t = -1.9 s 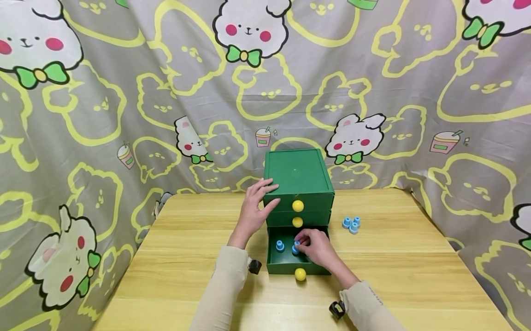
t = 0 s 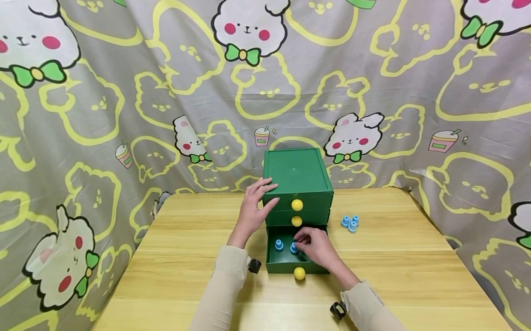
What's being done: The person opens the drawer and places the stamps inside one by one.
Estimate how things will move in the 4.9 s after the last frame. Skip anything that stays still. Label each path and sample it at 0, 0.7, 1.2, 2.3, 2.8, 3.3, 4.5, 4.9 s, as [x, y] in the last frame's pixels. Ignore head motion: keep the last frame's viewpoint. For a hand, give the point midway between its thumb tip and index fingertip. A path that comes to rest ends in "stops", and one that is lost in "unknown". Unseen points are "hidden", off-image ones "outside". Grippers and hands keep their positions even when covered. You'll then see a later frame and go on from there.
small blue stamp: [353, 227] [353, 227] [353, 227] [352, 226] [351, 227] [351, 230] [342, 229] [335, 230]
right hand: [296, 244] [321, 227] [354, 221] [357, 227] [354, 228] [356, 228] [348, 226] [340, 228]

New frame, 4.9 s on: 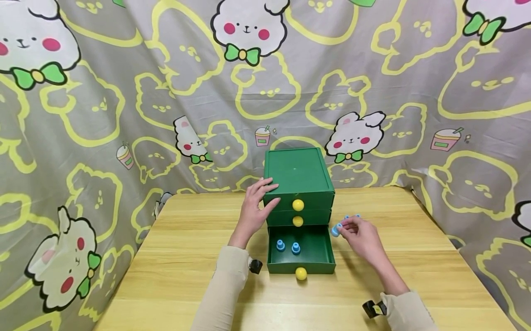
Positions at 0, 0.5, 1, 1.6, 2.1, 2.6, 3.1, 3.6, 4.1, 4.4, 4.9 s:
small blue stamp: [336, 230] [325, 235] [315, 238] [308, 241] [308, 243] [307, 244] stops
right hand: [341, 228] [330, 233] [320, 237] [312, 240] [310, 243] [309, 244] [307, 247] [306, 249] [305, 248] [305, 248] [312, 237]

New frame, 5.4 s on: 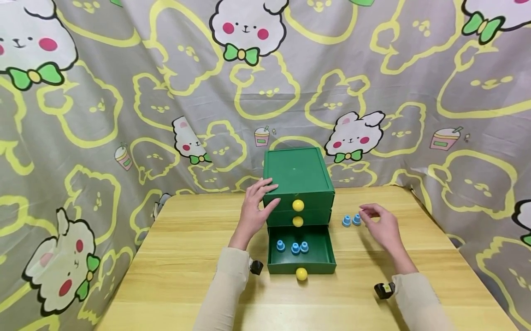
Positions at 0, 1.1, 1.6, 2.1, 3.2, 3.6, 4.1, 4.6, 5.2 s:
small blue stamp: [357, 220] [356, 220] [356, 221] [358, 223] [345, 222] [334, 225] [335, 223] [335, 220] [330, 221]
right hand: [361, 210] [360, 220] [359, 221] [361, 221] [349, 222] [338, 223] [338, 222] [338, 220] [333, 220]

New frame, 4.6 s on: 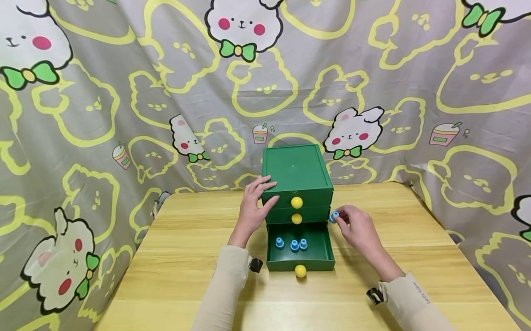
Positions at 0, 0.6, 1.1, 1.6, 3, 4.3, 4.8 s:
small blue stamp: [334, 217] [328, 218] [314, 225] [305, 229] [296, 238] stops
right hand: [336, 217] [331, 218] [317, 225] [307, 229] [297, 238] [298, 236] [326, 223]

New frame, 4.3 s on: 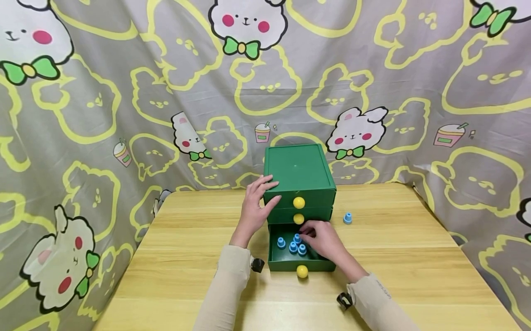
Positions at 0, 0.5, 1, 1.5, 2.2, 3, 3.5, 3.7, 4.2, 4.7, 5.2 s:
small blue stamp: [348, 219] [348, 219] [348, 219] [348, 219] [348, 218] [348, 219] [348, 220] [347, 220] [343, 220] [340, 224] [334, 226]
right hand: [301, 236] [329, 223] [361, 209] [360, 217] [347, 217] [348, 218] [349, 217] [349, 217] [345, 219] [342, 223] [337, 226]

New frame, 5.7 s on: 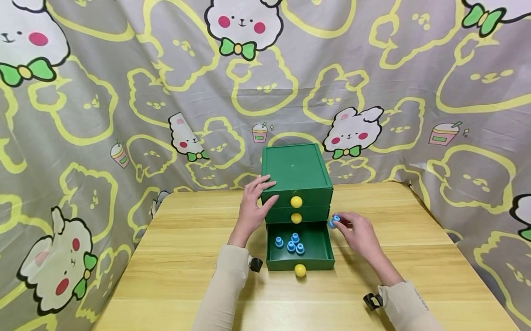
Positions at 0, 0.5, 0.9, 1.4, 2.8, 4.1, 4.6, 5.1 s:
small blue stamp: [334, 222] [325, 226] [317, 231] [313, 236] [304, 240] stops
right hand: [335, 221] [326, 225] [319, 232] [313, 237] [303, 243] stops

